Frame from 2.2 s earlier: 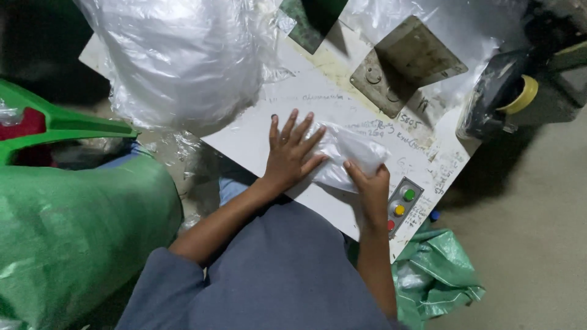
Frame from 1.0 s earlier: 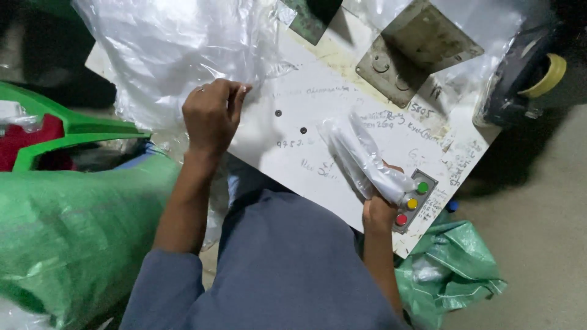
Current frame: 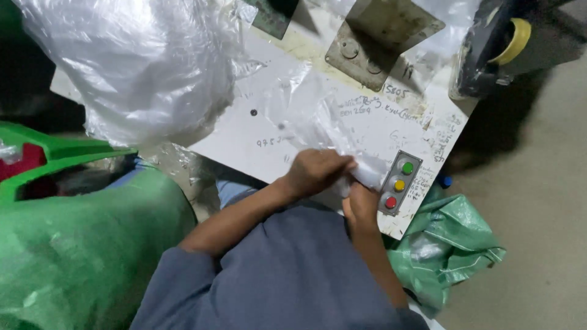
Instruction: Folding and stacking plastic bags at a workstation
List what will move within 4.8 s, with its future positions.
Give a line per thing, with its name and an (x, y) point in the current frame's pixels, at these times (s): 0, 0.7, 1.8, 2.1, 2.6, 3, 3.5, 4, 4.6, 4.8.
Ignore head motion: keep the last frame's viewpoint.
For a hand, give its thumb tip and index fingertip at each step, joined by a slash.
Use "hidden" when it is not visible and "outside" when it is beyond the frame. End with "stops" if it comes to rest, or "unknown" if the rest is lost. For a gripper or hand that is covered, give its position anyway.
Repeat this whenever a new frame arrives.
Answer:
folded bundle of clear plastic bags: (344, 154) (315, 146) (314, 169) (315, 177) (310, 166) (316, 175) (321, 173) (327, 138) (338, 134) (368, 159)
single clear plastic bag: (312, 119) (327, 145) (318, 167) (316, 177) (309, 167) (314, 176) (317, 173) (324, 137) (333, 133) (360, 158)
left hand: (350, 161)/(347, 156) (355, 172)/(365, 159) (321, 137)/(317, 126) (322, 151)/(324, 138) (316, 139)/(315, 131) (311, 147)/(308, 140) (321, 155)/(311, 148) (322, 163)/(319, 168) (348, 172)/(342, 173) (363, 176)/(361, 176)
right hand: (343, 175)/(356, 163) (369, 152)/(376, 139) (315, 165)/(335, 142) (321, 163)/(341, 132) (301, 172)/(309, 154) (326, 152)/(331, 147) (375, 137)/(379, 120) (510, 78)/(508, 103) (356, 170)/(356, 183) (367, 172)/(374, 179)

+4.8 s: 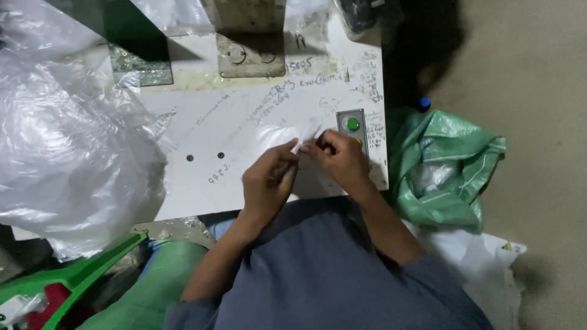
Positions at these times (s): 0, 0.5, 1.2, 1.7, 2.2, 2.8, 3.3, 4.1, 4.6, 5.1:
folded bundle of clear plastic bags: (289, 142) (304, 168) (431, 158) (430, 170) stops
single clear plastic bag: (289, 142) (309, 167) (425, 157) hidden hidden hidden hidden hidden hidden hidden
stack of clear plastic bags: outside outside outside outside outside outside outside outside (244, 16) (265, 84)
stack of clear plastic bags: (122, 11) (122, 11) (122, 11) (122, 11) (122, 11) outside outside outside (160, 109) (211, 127)
left hand: (296, 158)/(293, 159) (301, 160)/(294, 153) (186, 105)/(198, 99) outside/(50, 39) outside/(47, 32) outside/(30, 24) outside/(29, 24) outside (160, 137)/(160, 138) (215, 132)/(167, 110)
right hand: (306, 150)/(317, 152) (306, 164)/(317, 153) (426, 149)/(426, 145) outside/(319, 0) outside outside outside outside unknown

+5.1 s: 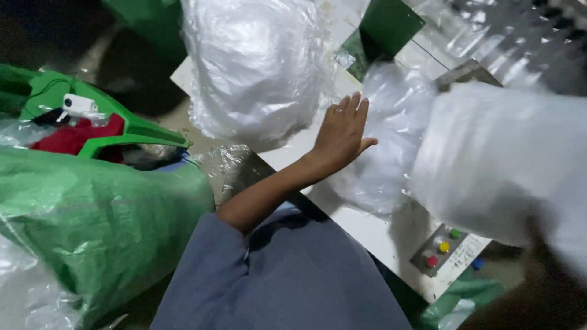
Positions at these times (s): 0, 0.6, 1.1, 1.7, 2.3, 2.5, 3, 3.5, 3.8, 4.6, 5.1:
stack of clear plastic bags: (504, 165) (373, 247) (376, 237) (386, 192) (419, 212) (425, 216) (426, 214) (428, 219) (417, 219) (391, 202) (389, 205)
stack of clear plastic bags: (385, 142) (403, 142) stops
single clear plastic bag: hidden hidden hidden hidden hidden (265, 88) (318, 119) (319, 122) (341, 141) (364, 176) (348, 182)
left hand: (380, 146)/(368, 104) (352, 234)/(356, 244) (367, 211)/(357, 184) (395, 195)/(391, 188) (282, 120)/(273, 116) (264, 91)/(255, 106) (304, 111)/(302, 110) (326, 142)/(309, 141) (347, 152)/(339, 153) (367, 195)/(362, 179) (338, 162)/(344, 165)
right hand: (537, 269)/(538, 255) (383, 248)/(378, 228) (399, 250)/(391, 224) (385, 236)/(410, 202) (407, 216)/(418, 205) (413, 217)/(423, 208) (415, 211)/(431, 206) (414, 217)/(433, 213) (406, 214)/(419, 209) (388, 206)/(399, 204) (387, 211)/(396, 206)

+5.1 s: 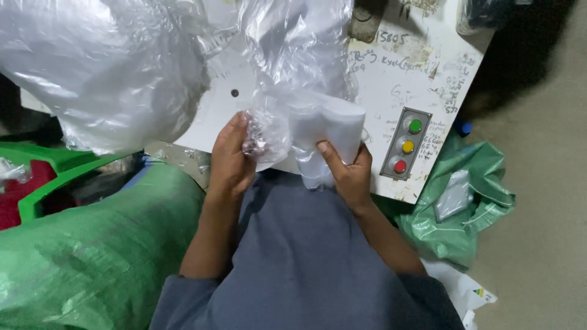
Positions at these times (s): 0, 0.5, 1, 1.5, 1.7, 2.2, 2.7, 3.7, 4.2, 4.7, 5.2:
stack of clear plastic bags: (323, 136) (336, 136) (374, 120) (368, 121) (336, 144) (331, 180) (333, 167) (322, 160) stops
stack of clear plastic bags: (298, 50) (298, 50) (298, 50) (298, 50) (298, 50) (298, 50) (298, 50) (303, 57) (320, 163) (320, 194) (317, 122)
single clear plastic bag: (268, 133) (279, 146) (285, 119) (289, 136) (286, 121) (287, 104) (299, 98) hidden hidden hidden hidden
left hand: (244, 116)/(253, 116) (267, 123)/(277, 129) (269, 132)/(262, 106) (267, 131)/(274, 124) (283, 121)/(286, 118) (312, 160)/(316, 155) (324, 147)/(331, 133) (301, 63)/(295, 67) (287, 186)/(277, 204) (291, 198)/(286, 163) (307, 141)/(290, 107)
right hand: (319, 147)/(327, 136) (327, 143)/(338, 124) (355, 128)/(369, 111) (351, 131)/(363, 113) (317, 149)/(329, 140) (333, 143)/(325, 136) (342, 157)/(331, 135) (352, 70)/(363, 59) (353, 175)/(355, 165) (365, 167)/(306, 159) (317, 157)/(329, 133)

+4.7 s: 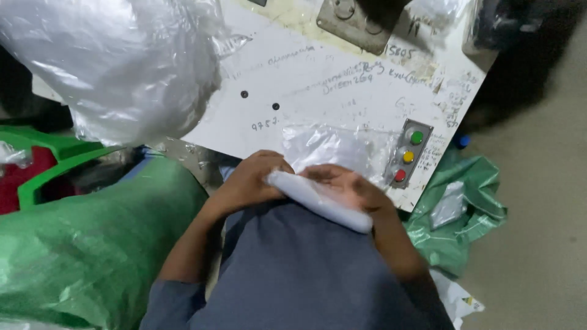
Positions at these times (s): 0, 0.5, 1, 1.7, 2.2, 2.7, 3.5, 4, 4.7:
stack of clear plastic bags: (332, 151) (332, 151) (327, 137) (317, 120) (328, 136) (359, 121) (357, 124) (344, 145) (340, 153)
stack of clear plastic bags: (321, 200) (322, 130) (427, 93) (436, 8) stops
single clear plastic bag: hidden hidden hidden hidden hidden hidden hidden (232, 95) (295, 98)
left hand: (293, 202)/(289, 168) (310, 148)/(295, 115) (309, 151)/(304, 151) (317, 132)/(311, 103) (302, 147)/(261, 96) (225, 158)/(217, 161) (222, 108)/(212, 106) (250, 116)/(244, 120) (318, 121)/(316, 119)
right hand: (365, 176)/(308, 165) (319, 164)/(332, 142) (410, 130)/(434, 118) (325, 119)/(327, 98) (332, 150)/(352, 123) (319, 167)/(327, 143) (348, 159)/(357, 148) (342, 157)/(346, 149) (334, 160)/(345, 147)

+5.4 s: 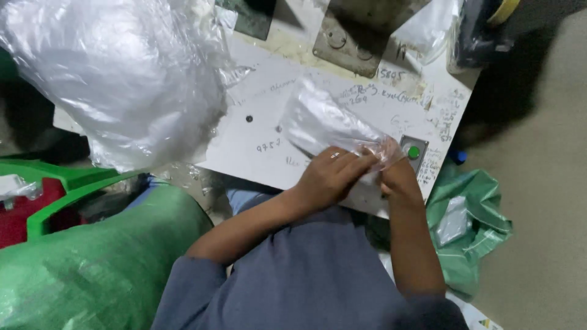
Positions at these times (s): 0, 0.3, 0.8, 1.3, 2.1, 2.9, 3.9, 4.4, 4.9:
stack of clear plastic bags: (330, 124) (312, 138) (323, 150) (312, 157) (317, 156) (304, 127) (307, 125) (371, 138) (398, 151)
single clear plastic bag: (335, 126) (317, 133) (323, 150) (312, 157) (317, 156) (304, 127) (307, 125) (371, 138) (398, 151)
left hand: (366, 164)/(377, 152) (325, 130)/(329, 117) (323, 136)/(324, 132) (316, 137)/(321, 120) (320, 143)/(309, 134) (323, 159)/(320, 161) (329, 161)/(327, 163) (372, 141)/(361, 133) outside
right hand: (366, 126)/(363, 120) (341, 126)/(345, 109) (331, 158)/(345, 117) (310, 165)/(319, 144) (402, 98)/(407, 87) (490, 12)/(508, 38) (521, 17)/(523, 35) (490, 77)/(502, 73) (452, 44)/(443, 42)

